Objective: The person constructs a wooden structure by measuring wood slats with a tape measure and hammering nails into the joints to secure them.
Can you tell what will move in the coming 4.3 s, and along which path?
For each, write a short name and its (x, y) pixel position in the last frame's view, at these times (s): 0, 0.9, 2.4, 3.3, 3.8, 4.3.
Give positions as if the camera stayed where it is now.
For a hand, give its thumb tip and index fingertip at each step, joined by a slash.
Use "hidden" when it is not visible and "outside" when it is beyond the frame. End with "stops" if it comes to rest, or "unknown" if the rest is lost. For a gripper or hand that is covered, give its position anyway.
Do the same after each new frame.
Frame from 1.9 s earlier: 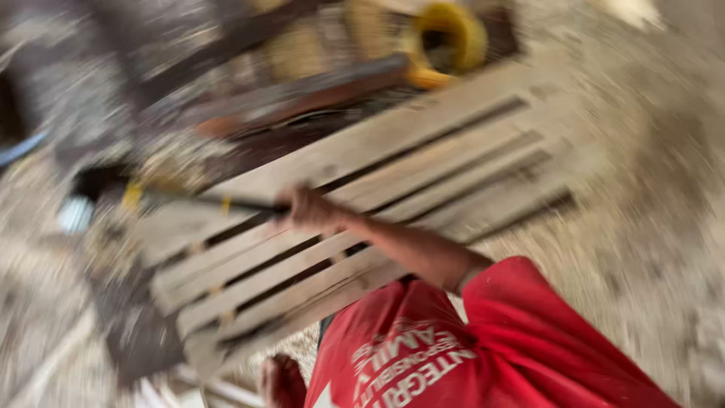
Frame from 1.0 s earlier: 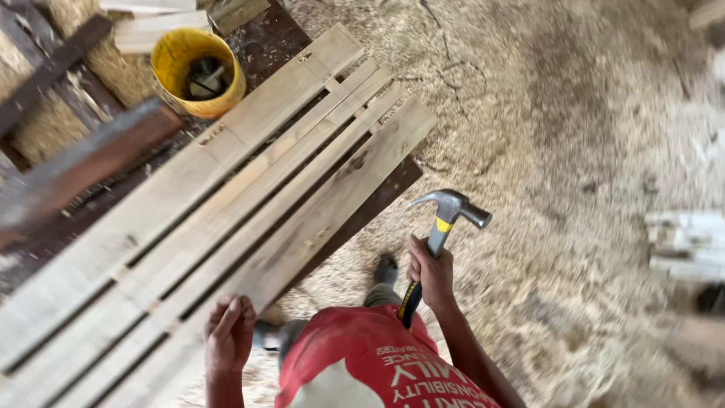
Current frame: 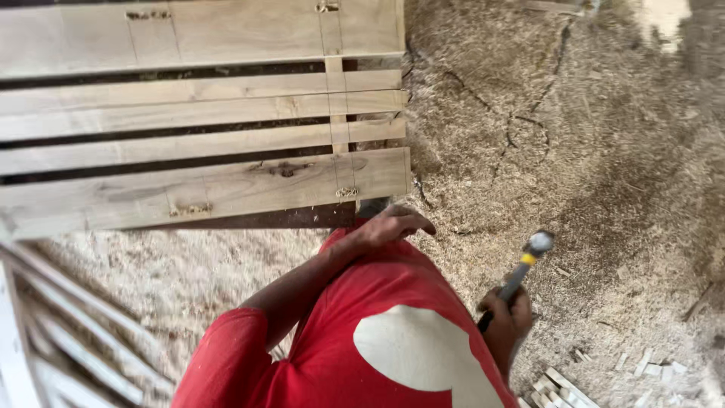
claw hammer with yellow and black handle: (512, 283) (509, 93) (516, 158) (547, 92) (474, 50) (419, 61)
slatted wooden panel: (193, 108) (257, 117) (279, 131) (287, 128) (314, 127) (288, 118)
left hand: (418, 223)/(424, 230) (329, 54)/(321, 71) (326, 67)/(326, 82) (336, 86)/(326, 102) (343, 114)/(341, 134) (351, 113)/(343, 128)
right hand: (490, 297)/(497, 284) (513, 80)/(529, 76) (491, 126)/(510, 114) (550, 117)/(549, 109) (491, 51)/(468, 54) (429, 81)/(421, 116)

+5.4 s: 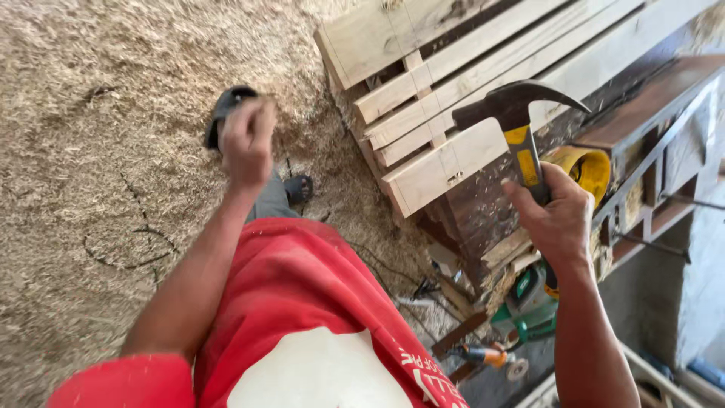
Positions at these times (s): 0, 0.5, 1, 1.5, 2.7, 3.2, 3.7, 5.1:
claw hammer with yellow and black handle: (530, 170) (452, 195) (576, 102) (602, 115) (681, 184) (506, 283) (522, 254) (509, 134)
slatted wooden panel: (510, 85) (503, 79) (478, 76) (502, 85) (515, 133) (539, 142) (542, 105) (578, 74)
left hand: (275, 114)/(276, 110) (361, 109)/(373, 108) (379, 109)/(386, 114) (400, 122)/(391, 137) (411, 164)/(406, 171) (434, 199)/(430, 187) (386, 159)/(389, 151) (396, 148)/(389, 139)
right hand: (504, 185)/(514, 177) (444, 191)/(428, 166) (497, 134)/(489, 117) (474, 140)/(459, 110) (648, 201)/(656, 185) (501, 278)/(496, 281) (520, 251)/(518, 237) (512, 142)/(505, 121)

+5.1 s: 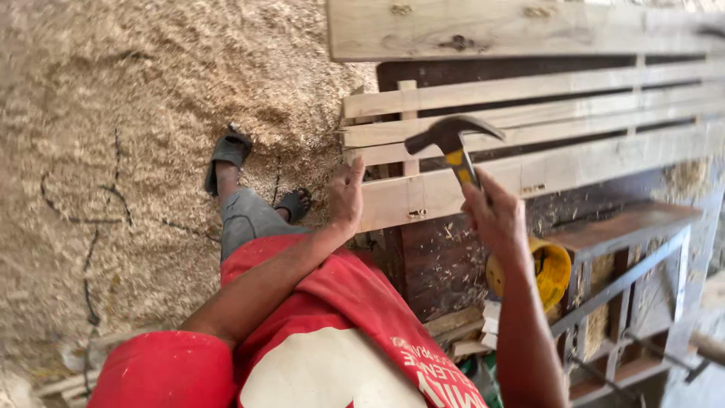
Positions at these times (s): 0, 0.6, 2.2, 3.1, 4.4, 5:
claw hammer with yellow and black handle: (467, 179) (451, 97) (456, 67) (497, 80) (399, 244) (402, 240)
slatted wooden panel: (532, 125) (505, 149) (538, 141) (565, 137) (541, 138) (541, 138)
wide wooden plank with a dark knot: (510, 28) (510, 28) (510, 28) (510, 28) (396, 82) (409, 78)
left hand: (359, 160)/(361, 158) (366, 162)/(364, 163) (368, 167)/(365, 170) (361, 170)/(363, 175) (334, 46)/(334, 60) (337, 46)/(337, 59)
right hand: (467, 187)/(467, 167) (440, 83)/(435, 73) (437, 53)/(433, 51) (494, 89)/(491, 60) (387, 228)/(394, 237) (388, 231)/(395, 234)

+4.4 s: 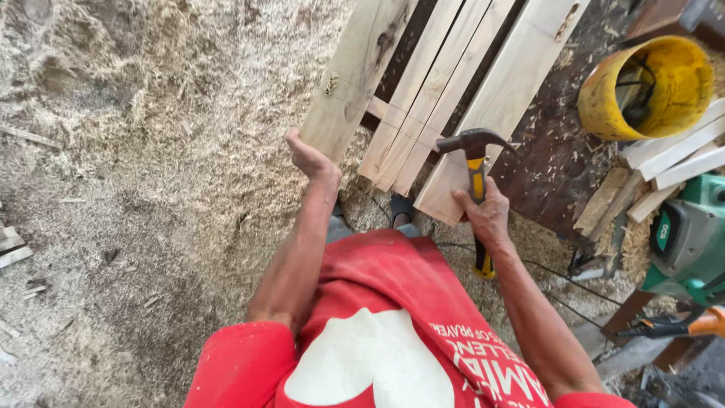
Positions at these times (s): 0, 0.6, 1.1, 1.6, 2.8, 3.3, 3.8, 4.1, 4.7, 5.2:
claw hammer with yellow and black handle: (478, 190) (477, 185) (504, 44) (467, 100) outside outside (497, 43) (558, 80) (549, 95) (549, 95)
wide wooden plank with a dark knot: (357, 74) (363, 58) outside outside outside (409, 8) (364, 75) (362, 74) (383, 34) (383, 34)
left hand: (294, 129)/(306, 128) (295, 126)/(306, 125) (297, 127)/(317, 131) (297, 128)/(318, 137) (314, 124)/(333, 127) (315, 123)/(340, 135) (311, 122)/(334, 128) (303, 115)/(321, 113) (307, 120)/(310, 115) (285, 139)/(307, 143)
right hand: (456, 190)/(470, 188) (458, 191)/(469, 183) (483, 45)/(473, 11) (447, 98)/(431, 72) outside outside (487, 50)/(481, 16) (549, 81)/(564, 50) (592, 216)/(598, 210) (639, 195)/(659, 192)

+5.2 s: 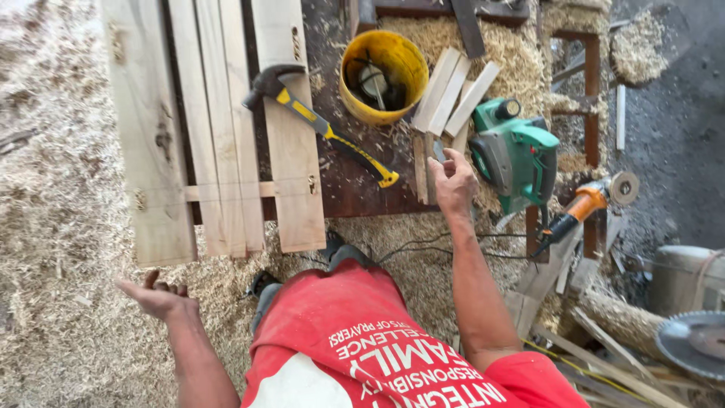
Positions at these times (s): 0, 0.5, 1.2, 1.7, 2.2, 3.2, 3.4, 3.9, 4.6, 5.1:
tape measure: (372, 82) (376, 74) (387, 56) (206, 306) (208, 335) (242, 305) (247, 301) (254, 297) (343, 218) (351, 197)
left hand: (117, 285)/(153, 272) (154, 308)/(166, 314) (139, 315)/(153, 309) (202, 299)/(220, 292) (207, 319)/(225, 312) (231, 295)/(242, 289) (238, 296)/(242, 287) (236, 289)/(243, 282) (118, 215)/(129, 220) (127, 207)/(139, 224)
right hand: (432, 160)/(445, 150) (385, 101)/(388, 86) (421, 56)/(422, 50) (243, 297)/(246, 276) (205, 355)/(190, 304) (232, 325)/(233, 277) (239, 317)/(239, 275) (250, 307)/(246, 278) (328, 212)/(334, 205) (338, 197)/(341, 192)

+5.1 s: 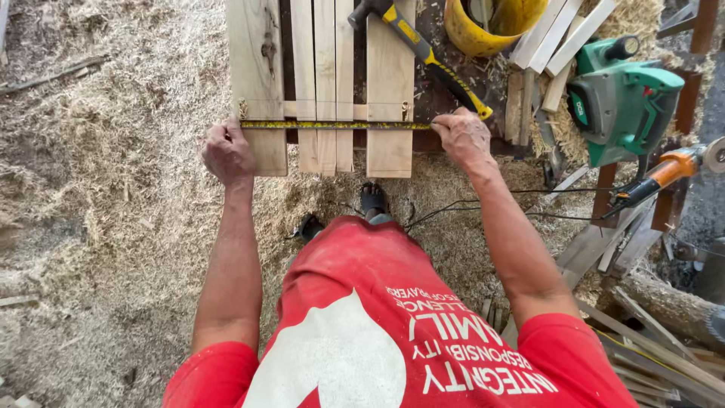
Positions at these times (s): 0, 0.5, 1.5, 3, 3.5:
tape measure: (449, 127) (447, 130) (431, 130) (476, 97) (524, 85)
left hand: (230, 119)/(237, 138) (230, 124)/(237, 139) (222, 126)/(232, 145) (212, 188)/(207, 180) (236, 201)/(238, 199)
right hand: (433, 127)/(434, 124) (432, 128)/(435, 125) (416, 123)/(419, 121) (454, 94)/(457, 96) (511, 85)/(527, 79)

